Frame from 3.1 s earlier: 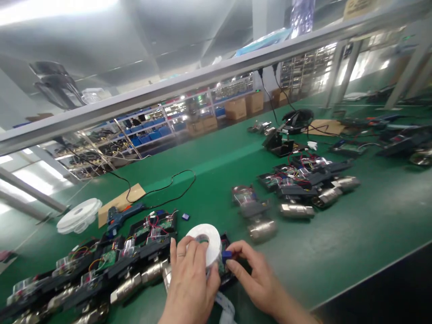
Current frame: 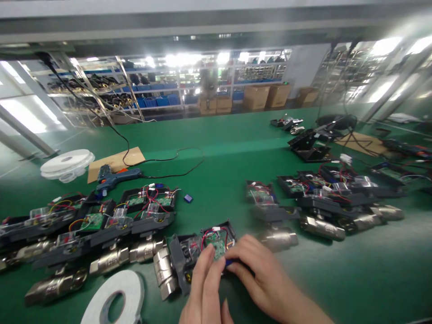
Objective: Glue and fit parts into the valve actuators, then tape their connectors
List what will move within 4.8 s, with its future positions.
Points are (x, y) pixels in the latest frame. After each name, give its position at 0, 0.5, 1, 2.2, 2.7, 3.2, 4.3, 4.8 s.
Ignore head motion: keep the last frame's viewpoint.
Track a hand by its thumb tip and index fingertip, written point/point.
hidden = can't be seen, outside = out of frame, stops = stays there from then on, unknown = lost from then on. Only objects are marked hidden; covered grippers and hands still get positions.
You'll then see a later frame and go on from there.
valve actuator with open housing: (192, 257) (192, 256) (194, 255) (210, 246) (205, 250) (199, 256) (195, 254) (199, 255)
small blue connector: (229, 263) (221, 274) hidden hidden hidden hidden hidden hidden
right hand: (230, 261)/(222, 265) (227, 272)/(217, 274) (228, 271)/(219, 276) (228, 272)/(230, 270) unknown

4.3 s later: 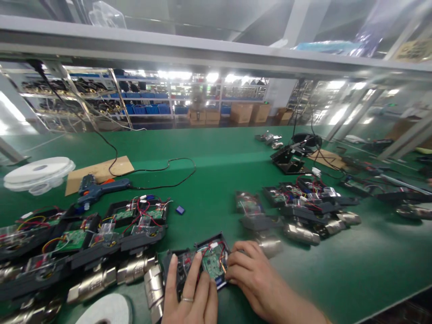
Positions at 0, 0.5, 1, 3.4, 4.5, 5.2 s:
white tape roll: (105, 313) (105, 313) (105, 313) (105, 313) (105, 313) outside
valve actuator with open housing: (189, 268) (192, 269) (217, 233) (255, 221) stops
valve actuator with open housing: (142, 238) (142, 238) (142, 238) (173, 272) (175, 263) (179, 258)
small blue connector: hidden hidden hidden hidden (203, 300) (186, 296)
left hand: (216, 293)/(217, 286) (158, 298)/(169, 266) (206, 249)/(209, 236) (142, 322)/(140, 277) (162, 290)/(163, 263) outside
right hand: (233, 274)/(225, 281) (206, 294)/(209, 273) (233, 232)/(225, 224) (203, 252)/(199, 246) (205, 302)/(209, 276) (196, 289)/(185, 286)

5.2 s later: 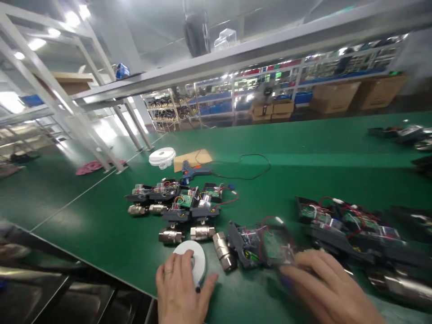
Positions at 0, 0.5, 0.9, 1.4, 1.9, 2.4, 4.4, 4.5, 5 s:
white tape roll: (190, 263) (187, 268) (187, 267) (193, 264) (270, 224) (269, 224) (189, 263) stops
small blue connector: (287, 280) (299, 255) (303, 251) (305, 251) (306, 248) (306, 249) (277, 254) (277, 256) (290, 242)
left hand: (208, 270)/(193, 255) (185, 294)/(192, 273) (176, 292)/(193, 271) (197, 287)/(199, 264) (279, 241)/(285, 230) (278, 242)/(284, 231) (254, 274)/(262, 256) (265, 270)/(268, 250) (258, 254)/(267, 245)
right hand: (299, 279)/(283, 271) (299, 263)/(291, 250) (298, 261)/(292, 245) (304, 257)/(299, 250) (309, 255)/(297, 246) (308, 254)/(299, 247) (286, 257)/(278, 256) (286, 259)/(277, 257) (292, 241)/(289, 245)

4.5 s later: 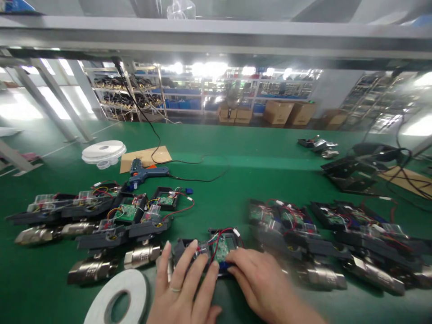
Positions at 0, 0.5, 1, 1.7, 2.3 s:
small blue connector: (225, 266) (237, 251) (226, 260) (220, 270) (219, 271)
left hand: (210, 290)/(215, 266) (205, 271)/(216, 257) (221, 269)/(217, 258) (220, 266)/(218, 257) (218, 265)/(216, 259)
right hand: (232, 268)/(225, 268) (238, 251)/(236, 254) (229, 260)/(227, 265) (230, 268)/(223, 273) (228, 273)/(217, 269)

